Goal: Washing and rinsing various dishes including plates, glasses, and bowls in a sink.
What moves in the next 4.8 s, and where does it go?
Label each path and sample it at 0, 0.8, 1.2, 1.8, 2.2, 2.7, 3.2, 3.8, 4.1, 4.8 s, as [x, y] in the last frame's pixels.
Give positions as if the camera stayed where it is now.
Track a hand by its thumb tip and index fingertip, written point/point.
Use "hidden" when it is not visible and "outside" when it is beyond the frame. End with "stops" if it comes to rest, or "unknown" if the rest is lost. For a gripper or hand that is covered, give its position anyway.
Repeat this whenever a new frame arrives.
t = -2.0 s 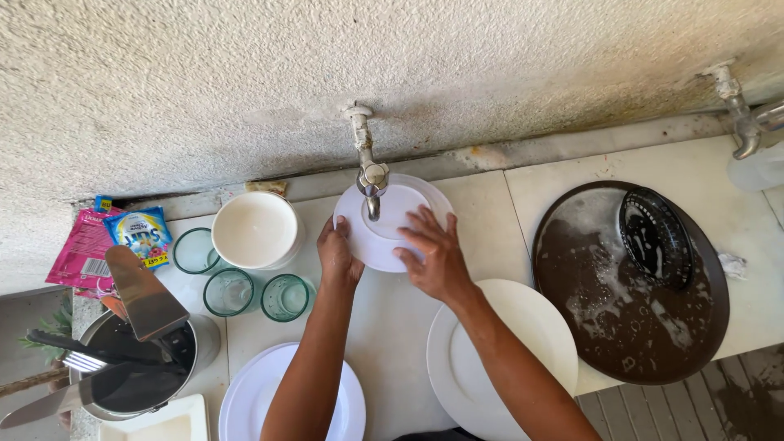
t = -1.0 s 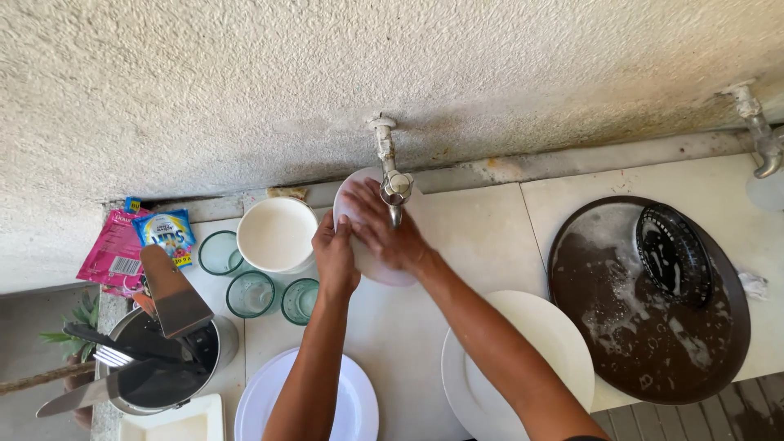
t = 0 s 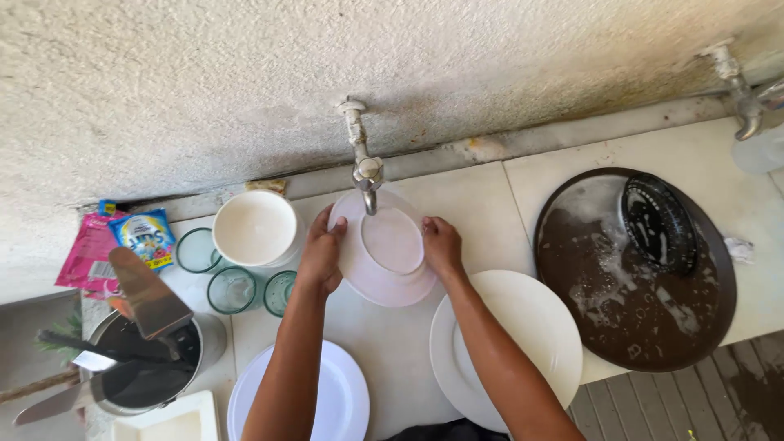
small lavender-white plate: [385, 247] [382, 233] [447, 224] [518, 325] [515, 336] stops
small lavender-white plate: [301, 404] [301, 404] [301, 404] [301, 404] [301, 404] [299, 390] [395, 341] [406, 220] [383, 202] [430, 220]
left hand: [342, 217]/[346, 203] [328, 227]/[323, 212] [377, 189]/[389, 201] [469, 320]/[471, 278] [449, 338]/[451, 301] [253, 417]/[223, 402] [327, 346]/[318, 326] [360, 212]/[361, 197] [341, 214]/[334, 202] [372, 195]/[383, 192]
right hand: [428, 220]/[424, 221] [440, 208]/[436, 217] [515, 245]/[506, 248] [563, 326]/[577, 295] [522, 324]/[534, 298] [341, 354]/[350, 337] [447, 289]/[448, 300] [379, 224]/[381, 200] [410, 184]/[417, 177] [469, 209]/[480, 202]

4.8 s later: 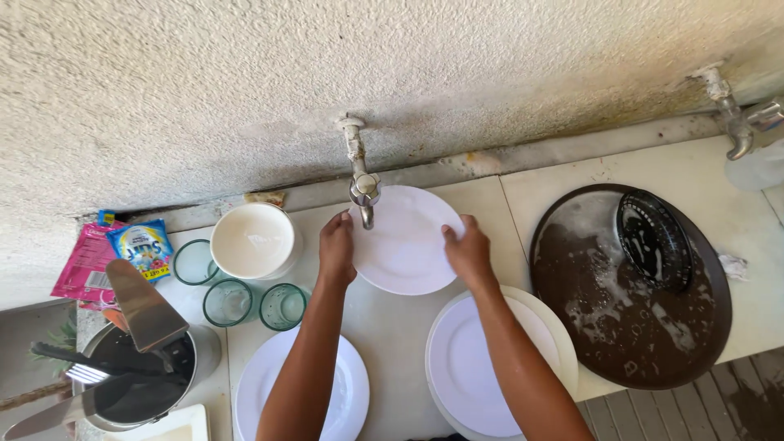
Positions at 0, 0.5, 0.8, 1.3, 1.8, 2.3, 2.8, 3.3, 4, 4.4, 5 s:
small lavender-white plate: [405, 240] [365, 223] [366, 224] [380, 242] [369, 240] [358, 223] [418, 234] [384, 238] [363, 224] [360, 231] [353, 218]
left hand: [347, 215]/[359, 212] [313, 222]/[314, 211] [314, 223]/[315, 212] [325, 232]/[330, 223] [317, 231]/[319, 221] [302, 223]/[303, 211] [386, 223]/[367, 198] [330, 218]/[344, 214] [318, 221]/[325, 213] [312, 226]/[324, 221] [309, 221]/[316, 214]
right hand: [445, 228]/[457, 220] [351, 223]/[370, 191] [350, 245]/[359, 208] [362, 252]/[358, 216] [353, 234]/[367, 199] [396, 219]/[416, 200] [456, 230]/[465, 218] [422, 233]/[439, 219] [348, 230]/[357, 196] [344, 244]/[344, 208] [342, 262]/[333, 223]

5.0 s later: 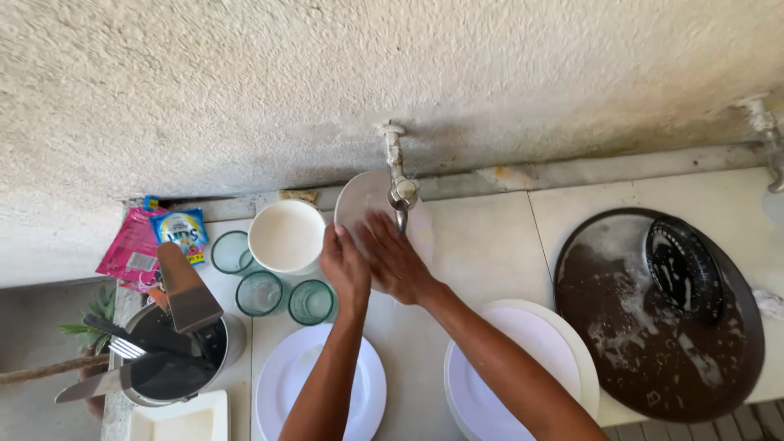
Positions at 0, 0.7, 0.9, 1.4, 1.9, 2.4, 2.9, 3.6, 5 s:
small lavender-white plate: [385, 230] [399, 240] [394, 240] [409, 237] [450, 252] [395, 255] [375, 277] [466, 264] [380, 235]
left hand: [340, 230]/[347, 223] [352, 235]/[358, 227] [350, 231]/[356, 226] [358, 235]/[358, 227] [400, 233]/[396, 220] [356, 244]/[349, 226] [347, 299]/[329, 271] [399, 264]/[416, 265] [347, 230]/[351, 216]
right hand: [367, 272]/[361, 233] [371, 255]/[381, 211] [369, 271]/[370, 227] [447, 241]/[472, 210] [491, 252]/[508, 221] [428, 244]/[439, 238] [404, 231]/[405, 235] [513, 233]/[511, 241] [365, 249]/[366, 213]

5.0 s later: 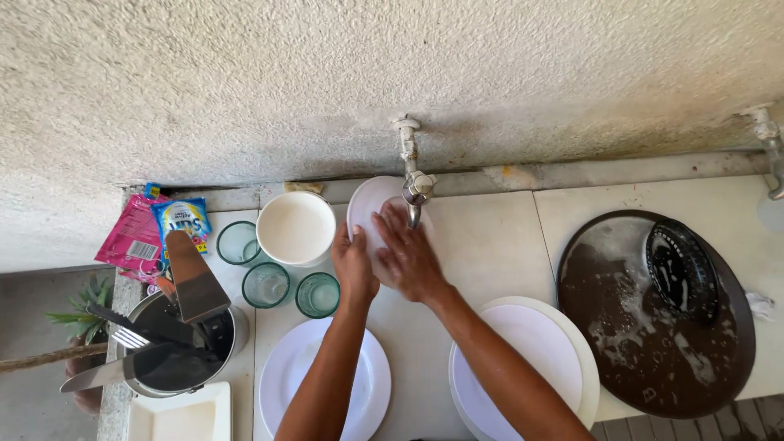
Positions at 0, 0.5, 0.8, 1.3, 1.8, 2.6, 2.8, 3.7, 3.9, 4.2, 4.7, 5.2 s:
small lavender-white plate: [392, 234] [425, 240] [445, 251] [484, 280] [539, 368] [519, 373] stops
small lavender-white plate: [326, 383] [326, 383] [326, 383] [326, 383] [326, 383] [326, 383] [322, 384] [411, 257] [396, 250] [399, 248] [428, 250] [405, 231]
left hand: [359, 228]/[363, 214] [375, 231]/[382, 228] [387, 224]/[398, 241] [416, 235]/[429, 248] [487, 368]/[505, 328] [294, 373]/[289, 361] [271, 395]/[250, 385] [370, 256]/[367, 243] [353, 249]/[346, 238] [353, 245]/[358, 231] [381, 231]/[388, 228] [355, 225]/[370, 226]
right hand: [378, 248]/[380, 212] [470, 231]/[469, 232] [491, 259]/[493, 248] [563, 301]/[552, 296] [576, 369]/[583, 335] [375, 360]/[381, 334] [363, 356]/[367, 329] [386, 245]/[397, 216] [379, 239]/[390, 205] [387, 224]/[405, 195] [391, 241]/[404, 208] [396, 249]/[403, 213]

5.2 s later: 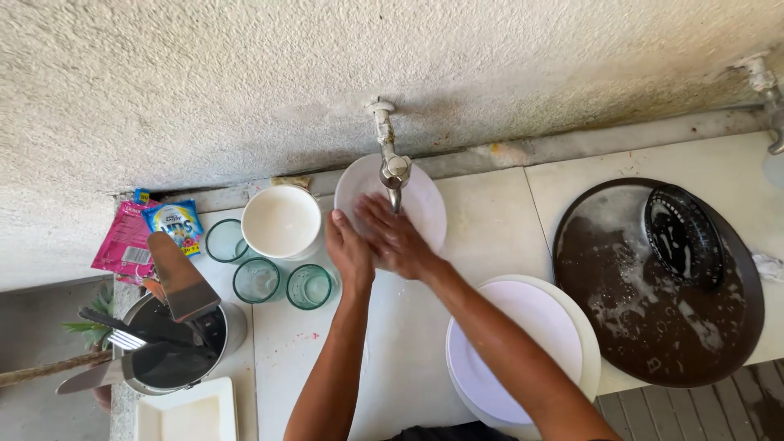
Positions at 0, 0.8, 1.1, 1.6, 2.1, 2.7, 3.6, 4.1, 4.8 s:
small lavender-white plate: [391, 213] [438, 236] [409, 236] [395, 223] [394, 217] [399, 215] [440, 220] [413, 229] [401, 219]
left hand: [338, 210]/[355, 210] [380, 214]/[376, 200] [358, 215]/[367, 205] [350, 212]/[349, 200] [347, 213]/[351, 199] [356, 213]/[353, 199] [418, 209]/[406, 184] [356, 214]/[360, 210] [350, 220]/[356, 209]
right hand: [385, 233]/[390, 195] [471, 224]/[480, 200] [409, 234]/[425, 202] [375, 202]/[393, 170] [373, 228]/[380, 189] [368, 253]/[361, 214] [483, 207]/[492, 189] [400, 217]/[415, 187] [429, 204]/[447, 173]

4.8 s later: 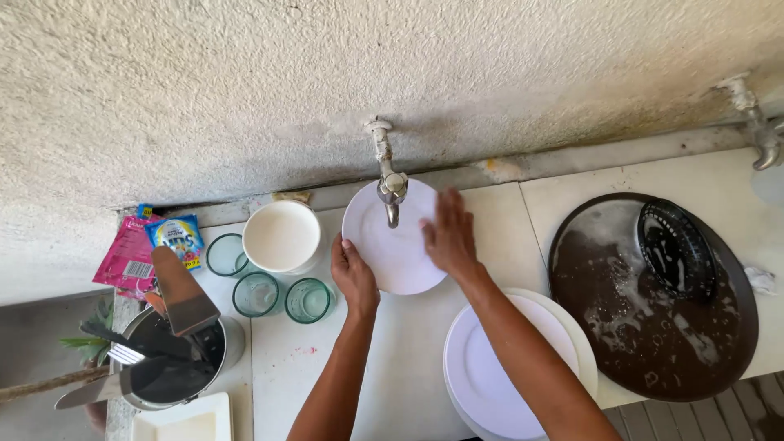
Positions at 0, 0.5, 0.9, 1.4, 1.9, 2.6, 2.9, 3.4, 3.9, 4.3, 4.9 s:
small lavender-white plate: [396, 236] [456, 258] [446, 281] [386, 221] [400, 225] [390, 237] [412, 251] [473, 249] [543, 332] [546, 341] [542, 347]
large off-white plate: [521, 369] [521, 369] [521, 369] [521, 369] [521, 369] [521, 369] [521, 369] [521, 369] [521, 369] [532, 348] [540, 350]
left hand: [345, 238]/[351, 227] [403, 226]/[412, 231] [396, 227]/[411, 223] [352, 220]/[347, 199] [355, 217]/[360, 199] [343, 230]/[346, 214] [359, 238]/[359, 230] [399, 218]/[412, 228] [484, 331]/[498, 302] [492, 334]/[487, 283] [501, 328]/[475, 289]
right hand: [423, 222]/[440, 192] [488, 272]/[498, 250] [480, 323]/[475, 306] [400, 279]/[402, 242] [392, 206]/[398, 181] [408, 216]/[422, 201] [440, 214]/[460, 217] [539, 244]/[535, 244] [592, 342]/[587, 312] [585, 356]/[617, 315] [593, 346]/[608, 340]

